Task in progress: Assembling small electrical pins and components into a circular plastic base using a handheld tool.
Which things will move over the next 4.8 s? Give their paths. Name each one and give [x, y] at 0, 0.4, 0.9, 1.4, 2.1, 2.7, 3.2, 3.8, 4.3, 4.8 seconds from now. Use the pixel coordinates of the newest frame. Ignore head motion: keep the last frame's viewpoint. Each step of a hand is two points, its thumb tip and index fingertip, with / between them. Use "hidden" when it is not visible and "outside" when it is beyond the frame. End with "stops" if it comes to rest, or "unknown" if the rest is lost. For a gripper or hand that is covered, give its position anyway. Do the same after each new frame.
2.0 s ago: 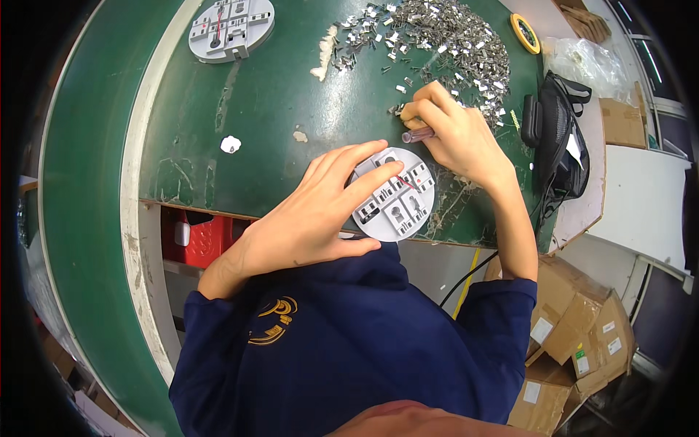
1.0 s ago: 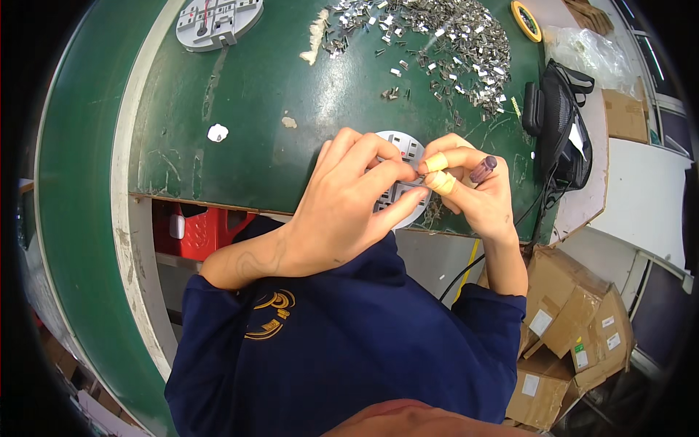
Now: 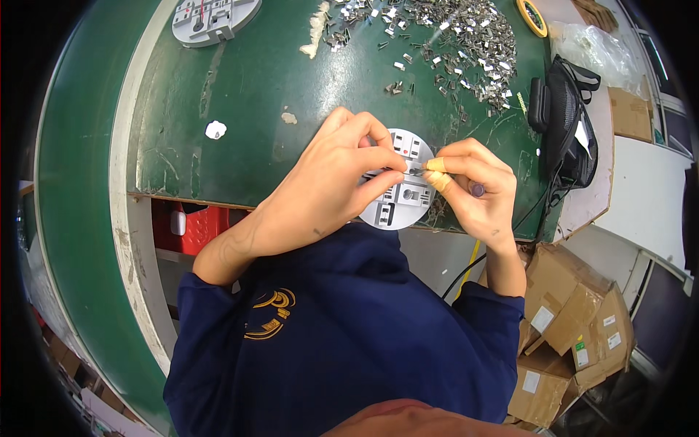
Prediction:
round grey plastic socket base: [392, 179] [391, 180] [389, 180] [384, 180] [391, 183] [396, 177] [393, 177] [390, 164] [384, 165] [384, 165]
purple-handled screwdriver tool: [475, 188] [473, 178] [465, 190] [436, 213] [485, 164] [422, 149] [444, 119] [459, 99] [458, 186] [480, 184]
small metal contact pin: [416, 170] [413, 171] [405, 163] [394, 165] hidden hidden hidden hidden hidden hidden
small metal contact pin: hidden hidden hidden hidden hidden hidden hidden hidden [400, 141] [410, 166]
left hand: [393, 179]/[400, 167] [392, 178]/[400, 168] [385, 175]/[393, 163] [377, 177]/[383, 162] [383, 228]/[391, 147] [386, 228]/[393, 137] [386, 229]/[392, 140] [385, 217]/[386, 123] [385, 169]/[381, 132] [390, 178]/[396, 165]
right hand: [431, 178]/[429, 165] [426, 176]/[422, 163] [417, 173]/[416, 162] [409, 175]/[408, 166] [446, 161]/[432, 165] [519, 93]/[481, 145] [501, 105]/[455, 154] [432, 90]/[427, 72] [416, 146]/[409, 139] [416, 172]/[416, 152]

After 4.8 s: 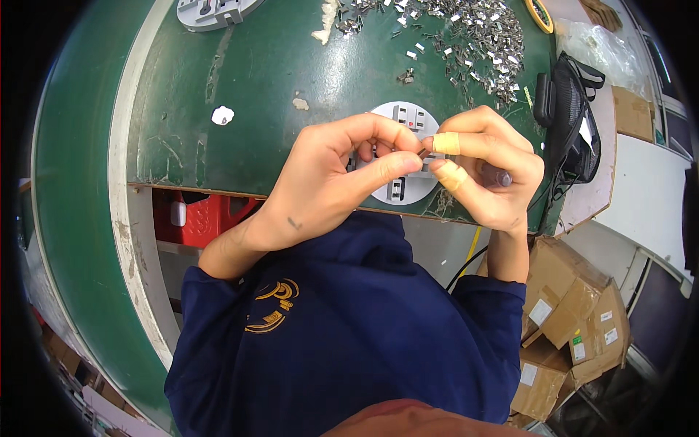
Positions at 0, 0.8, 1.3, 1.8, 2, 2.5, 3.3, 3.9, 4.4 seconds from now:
round grey plastic socket base: [398, 153] [399, 152] [399, 153] [397, 153] [394, 152] [393, 153] [395, 153] [312, 138] [59, 221]
round grey plastic socket base: hidden hidden hidden [99, 26] [99, 26] [99, 26] [99, 26] [99, 26] [87, 64]
purple-handled screwdriver tool: [494, 175] [468, 191] [466, 191] [466, 187] [457, 182] [436, 172] [426, 150] [478, 136] [493, 109]
small metal contact pin: [425, 155] [422, 148] [419, 150] [414, 151] [406, 150] [399, 142] hidden hidden hidden
left hand: [404, 167]/[410, 154] [401, 154]/[400, 145] [402, 155]/[405, 144] [398, 159]/[404, 144] [388, 158]/[391, 143] [385, 153]/[385, 139] [391, 205]/[401, 106] [328, 185]/[305, 70] [105, 58]/[62, 101]
right hand: [430, 161]/[432, 141] [429, 153]/[441, 148] [425, 155]/[435, 149] [425, 156]/[433, 147] [422, 158]/[423, 146] [418, 152]/[415, 143] [546, 139]/[488, 191] [592, 124]/[543, 121] [506, 63]/[472, 51]

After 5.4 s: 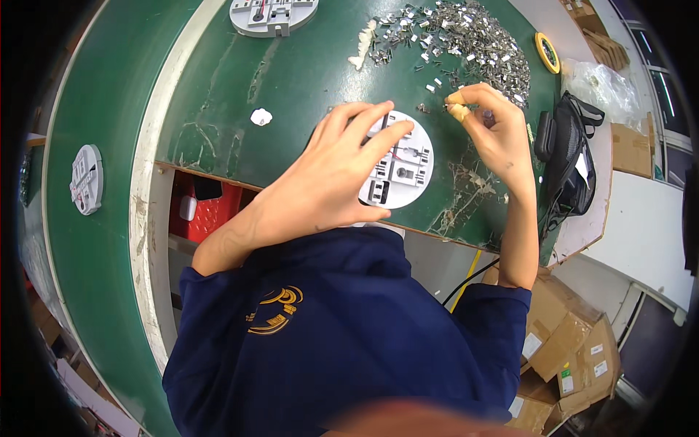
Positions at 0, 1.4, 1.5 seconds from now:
round grey plastic socket base: [389, 160] [395, 176] [395, 176]
purple-handled screwdriver tool: [488, 118] [484, 171] [484, 171]
small metal contact pin: [446, 105] [421, 170] [421, 170]
left hand: [375, 207]/[411, 127] [397, 195]/[402, 153] [397, 191]/[404, 155]
right hand: [456, 107]/[452, 97] [435, 175]/[430, 164] [434, 175]/[429, 164]

